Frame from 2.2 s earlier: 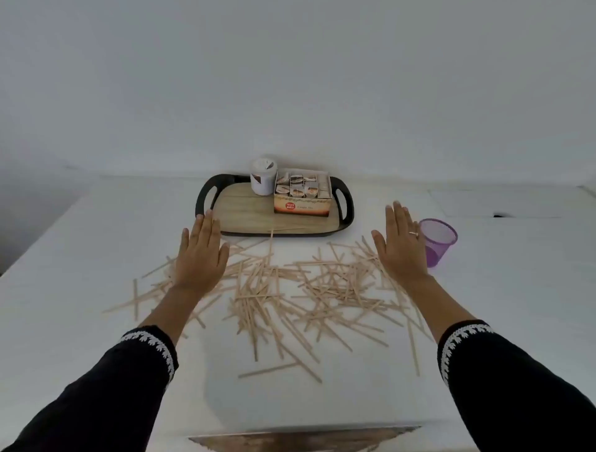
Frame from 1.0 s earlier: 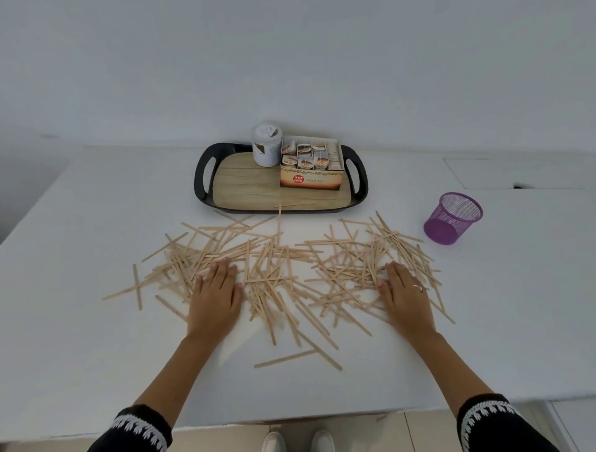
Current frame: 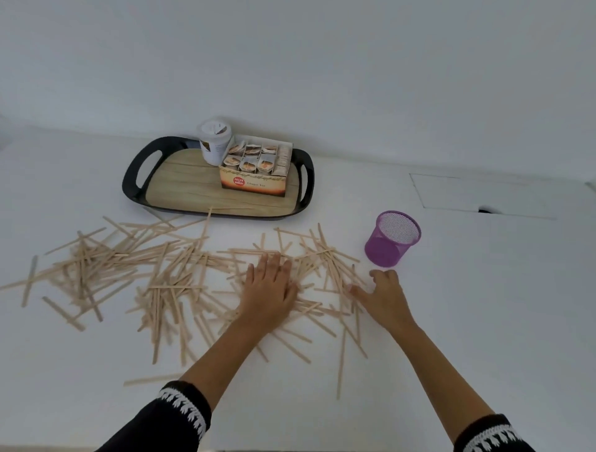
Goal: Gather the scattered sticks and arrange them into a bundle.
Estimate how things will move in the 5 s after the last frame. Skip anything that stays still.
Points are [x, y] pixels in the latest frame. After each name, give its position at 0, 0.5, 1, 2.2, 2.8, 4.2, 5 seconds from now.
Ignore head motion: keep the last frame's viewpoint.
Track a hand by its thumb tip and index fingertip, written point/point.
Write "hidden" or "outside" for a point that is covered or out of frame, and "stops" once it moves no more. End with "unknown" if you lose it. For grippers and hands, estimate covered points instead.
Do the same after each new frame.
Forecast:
bundle of wooden sticks: [315, 266] [315, 266] [315, 266] [313, 265] [301, 269] [271, 269] [287, 255]
left hand: [292, 281]/[286, 258] [295, 282]/[288, 262] [294, 283]/[286, 263] [290, 278]/[285, 255] [251, 280]/[245, 259] [248, 272]/[240, 254] [233, 268]/[225, 247]
right hand: [349, 285]/[370, 275] [343, 342]/[368, 340] [349, 323]/[354, 332] [300, 256]/[329, 242] [298, 268]/[316, 256] [284, 284]/[290, 273] [291, 263]/[295, 267]

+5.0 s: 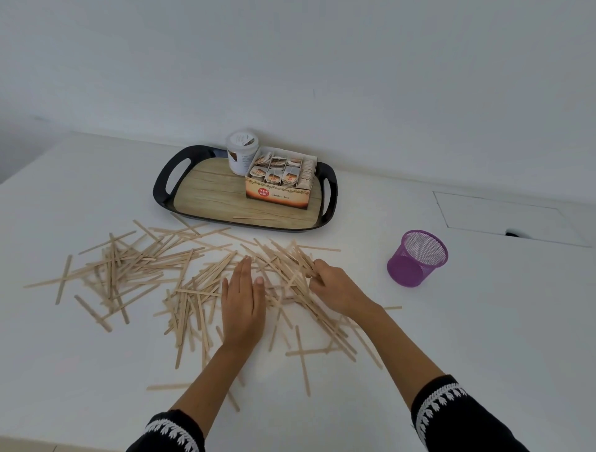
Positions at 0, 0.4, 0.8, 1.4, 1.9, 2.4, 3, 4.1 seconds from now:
bundle of wooden sticks: [305, 267] [315, 253] [322, 238] [315, 233] [317, 234] [327, 247] [342, 240] [345, 233]
left hand: [257, 279]/[249, 257] [257, 260]/[256, 240] [278, 226]/[276, 212] [305, 239]/[316, 250] [311, 249]/[314, 262] [311, 249]/[310, 267] [299, 231]/[302, 239] [325, 249]/[328, 258]
right hand: [313, 278]/[318, 282] [303, 259]/[309, 270] [303, 256]/[322, 253] [321, 245]/[323, 245] [322, 249]/[326, 251] [310, 222]/[305, 242] [328, 217]/[328, 241] [337, 210]/[335, 237]

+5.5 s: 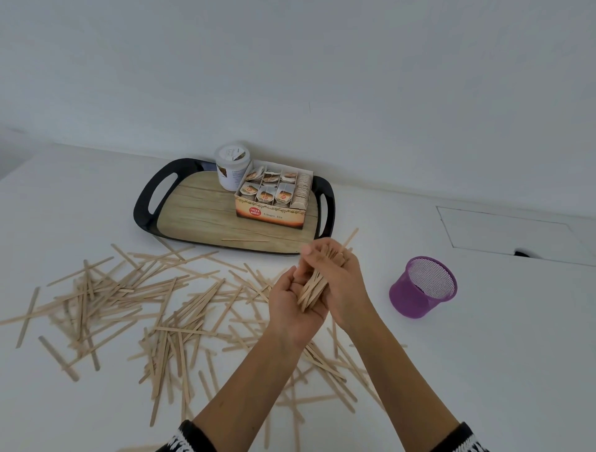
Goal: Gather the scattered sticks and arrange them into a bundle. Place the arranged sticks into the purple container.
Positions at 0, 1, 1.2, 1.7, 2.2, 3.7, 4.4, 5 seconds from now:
bundle of wooden sticks: [322, 278] [335, 288] [341, 281] [336, 280] [358, 290] [419, 283] stops
left hand: [303, 263]/[321, 257] [295, 232]/[319, 237] [293, 269]/[324, 272] [317, 271]/[342, 283] [350, 296]/[354, 311] [341, 344]/[322, 310] [325, 343]/[323, 314] [263, 381]/[243, 333]
right hand: [302, 247]/[303, 251] [319, 259]/[341, 280] [332, 247]/[344, 274] [337, 246]/[323, 274] [366, 274]/[359, 270] [444, 251]/[433, 245] [385, 368]/[380, 365] [329, 376]/[340, 399]

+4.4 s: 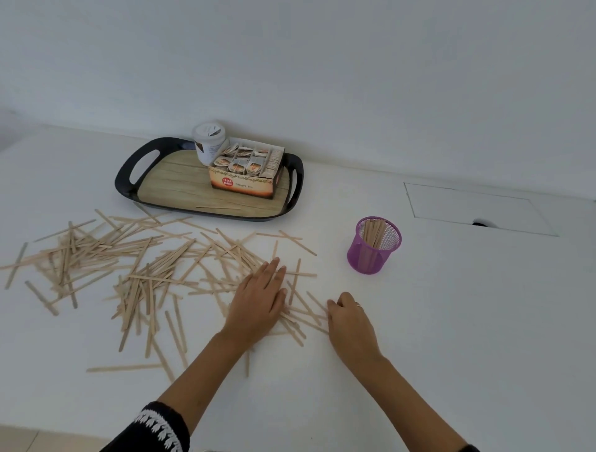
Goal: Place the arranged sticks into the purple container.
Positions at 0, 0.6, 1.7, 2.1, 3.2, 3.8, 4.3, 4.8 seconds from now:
bundle of wooden sticks: hidden [253, 273] [226, 282] [209, 279] [213, 266] [236, 261] [240, 258] [228, 245]
left hand: [279, 288]/[280, 266] [219, 316]/[207, 280] [162, 346]/[171, 307] [184, 315]/[186, 282] [175, 291]/[176, 264] stops
right hand: [334, 312]/[331, 311] [281, 316]/[287, 331] [223, 339]/[231, 339] [225, 321]/[226, 318] [205, 296]/[228, 272] [244, 295]/[255, 278] [249, 286]/[258, 274] [240, 261]/[236, 263]

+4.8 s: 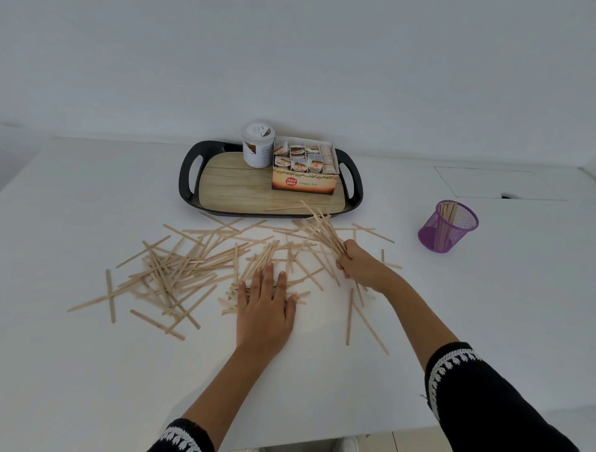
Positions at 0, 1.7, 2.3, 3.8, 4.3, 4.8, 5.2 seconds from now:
bundle of wooden sticks: [335, 242] [389, 232] [382, 246] [405, 258] [417, 255] [472, 207] [455, 221]
left hand: [290, 295]/[280, 273] [382, 218]/[381, 208] [329, 272]/[316, 256] [402, 251]/[407, 272] [413, 256]/[413, 268] [383, 266]/[366, 247] [382, 266]/[366, 247]
right hand: [342, 256]/[339, 259] [375, 229]/[368, 241] [371, 234]/[375, 259] [401, 228]/[383, 246] [429, 250]/[424, 246] [486, 193]/[476, 192] [463, 218]/[453, 218]

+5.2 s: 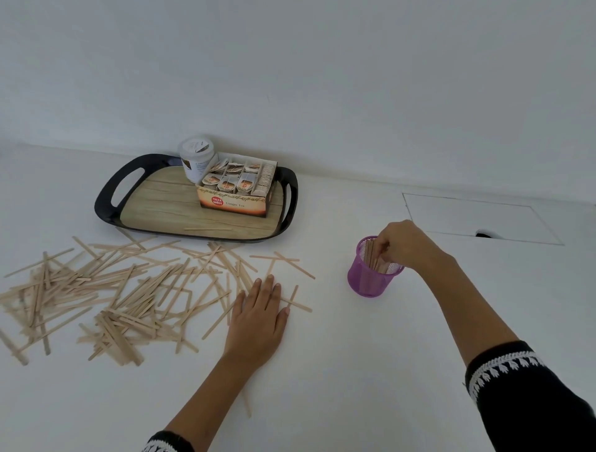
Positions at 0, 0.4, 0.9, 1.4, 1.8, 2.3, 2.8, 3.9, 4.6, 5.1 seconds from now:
small bundle of wooden sticks: hidden hidden [248, 282] [244, 275] [236, 292] [224, 294] [226, 291] [225, 280] [253, 246] [252, 271]
left hand: [283, 306]/[275, 281] [281, 304]/[275, 280] [223, 265]/[219, 246] [221, 282]/[226, 264] [193, 289]/[207, 271] [190, 295]/[201, 283] [174, 297]/[179, 275] [166, 305]/[169, 277] stops
right hand: [387, 259]/[377, 257] [338, 235]/[333, 232] [266, 286]/[283, 262] [251, 290]/[264, 270] [256, 295]/[253, 283] [237, 302]/[227, 312] [204, 293]/[232, 292] [228, 287]/[229, 286] [234, 242]/[235, 258] [242, 253]/[238, 275]

